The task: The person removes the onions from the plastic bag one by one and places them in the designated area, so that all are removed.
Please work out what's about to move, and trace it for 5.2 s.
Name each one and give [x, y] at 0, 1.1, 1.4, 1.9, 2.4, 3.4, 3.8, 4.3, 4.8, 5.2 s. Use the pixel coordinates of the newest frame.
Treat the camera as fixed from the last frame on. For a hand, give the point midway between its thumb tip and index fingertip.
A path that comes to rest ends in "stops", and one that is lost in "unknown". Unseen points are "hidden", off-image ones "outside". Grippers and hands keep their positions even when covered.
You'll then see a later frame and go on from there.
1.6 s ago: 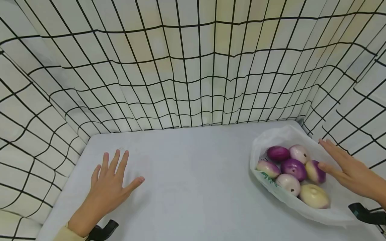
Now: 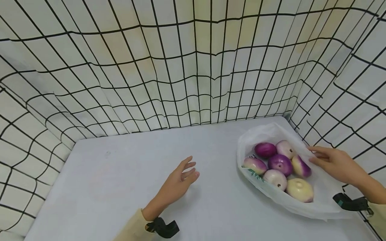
white plastic bag: [287, 171] [286, 172] [286, 171] [286, 172] [280, 172] [262, 174] [256, 175] [247, 175] [238, 176] [231, 176]
purple and cream onion: [255, 166] [255, 166] [258, 165] [258, 164] [253, 164] [236, 167] [229, 168] [221, 169] [212, 169] [205, 170]
pale lilac-white onion: [274, 181] [274, 181] [274, 183] [272, 183] [267, 184] [250, 187] [243, 188] [235, 188] [226, 189] [218, 190]
pale yellow onion: [300, 190] [300, 190] [299, 191] [299, 192] [293, 193] [274, 197] [267, 197] [258, 198] [249, 198] [241, 200]
left hand: [189, 163] [234, 162] [236, 163] [236, 162] [230, 161] [211, 162] [204, 162] [195, 162] [186, 163] [178, 162]
right hand: [299, 153] [298, 152] [298, 153] [297, 154] [289, 153] [273, 154] [267, 155] [258, 155] [250, 156] [247, 157]

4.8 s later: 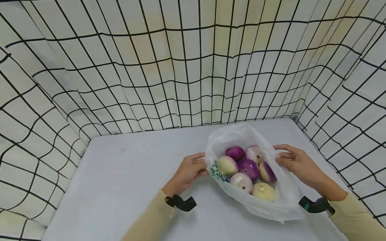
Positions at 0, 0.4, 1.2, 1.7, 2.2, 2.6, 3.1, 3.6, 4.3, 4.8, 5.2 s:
white plastic bag: [252, 172] [245, 173] [231, 174] [221, 174] [211, 175] [203, 176] stops
purple and cream onion: [227, 165] [221, 166] [209, 165] [200, 166] [192, 166] [186, 166] [183, 169] [183, 170] [180, 171] stops
pale lilac-white onion: [241, 184] [234, 185] [219, 185] [210, 187] [200, 188] [193, 188] [189, 190] stops
pale yellow onion: [263, 193] [256, 195] [241, 196] [230, 197] [220, 199] [213, 200] stops
left hand: [202, 159] [194, 158] [180, 155] [170, 155] [163, 154] [157, 153] [158, 155] [158, 154] [154, 148] [169, 158] [169, 160]
right hand: [264, 153] [261, 153] [249, 156] [238, 155] [227, 157] [218, 157] [217, 156] [221, 155] [219, 158] stops

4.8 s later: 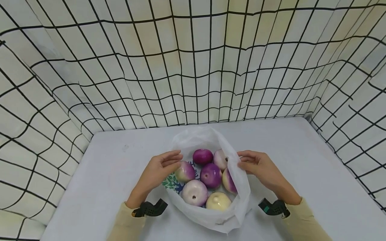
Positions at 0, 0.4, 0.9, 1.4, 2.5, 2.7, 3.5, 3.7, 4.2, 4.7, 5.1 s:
purple and cream onion: [185, 173] [184, 173] [183, 175] [184, 175] [183, 172] [183, 169] [167, 162] [163, 162] [148, 155] [148, 154] [143, 153]
left hand: [173, 157] [174, 160] [176, 168] [177, 169] [175, 167] [174, 165] [158, 160] [153, 159] [140, 154] [139, 153] [135, 152]

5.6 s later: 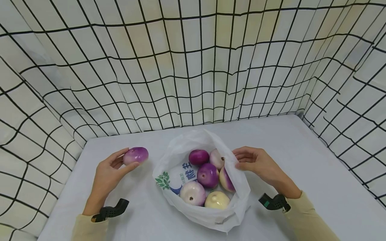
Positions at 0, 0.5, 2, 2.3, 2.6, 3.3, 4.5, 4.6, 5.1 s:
left hand: [127, 155] [127, 159] [124, 158] [121, 156] [121, 154] [139, 157] [169, 160] [171, 162] [183, 175]

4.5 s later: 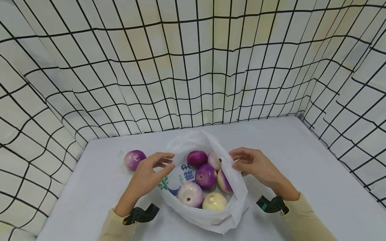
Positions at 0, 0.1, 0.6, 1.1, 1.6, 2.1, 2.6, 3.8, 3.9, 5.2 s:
pale lilac-white onion: [190, 195] [190, 195] [190, 195] [190, 197] [189, 199] [184, 187] [181, 174] [146, 176] [144, 177] [133, 184]
left hand: [167, 160] [169, 162] [181, 175] [185, 187] [185, 192] [178, 180] [171, 169] [137, 170] [134, 171] [127, 177]

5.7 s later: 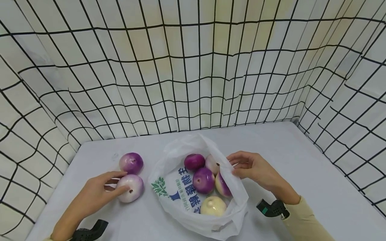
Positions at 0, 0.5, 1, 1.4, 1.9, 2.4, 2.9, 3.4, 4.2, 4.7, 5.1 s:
left hand: [122, 180] [119, 177] [116, 175] [116, 170] [136, 167] [163, 173] [187, 183] [199, 190] [205, 199] [205, 202] [205, 205]

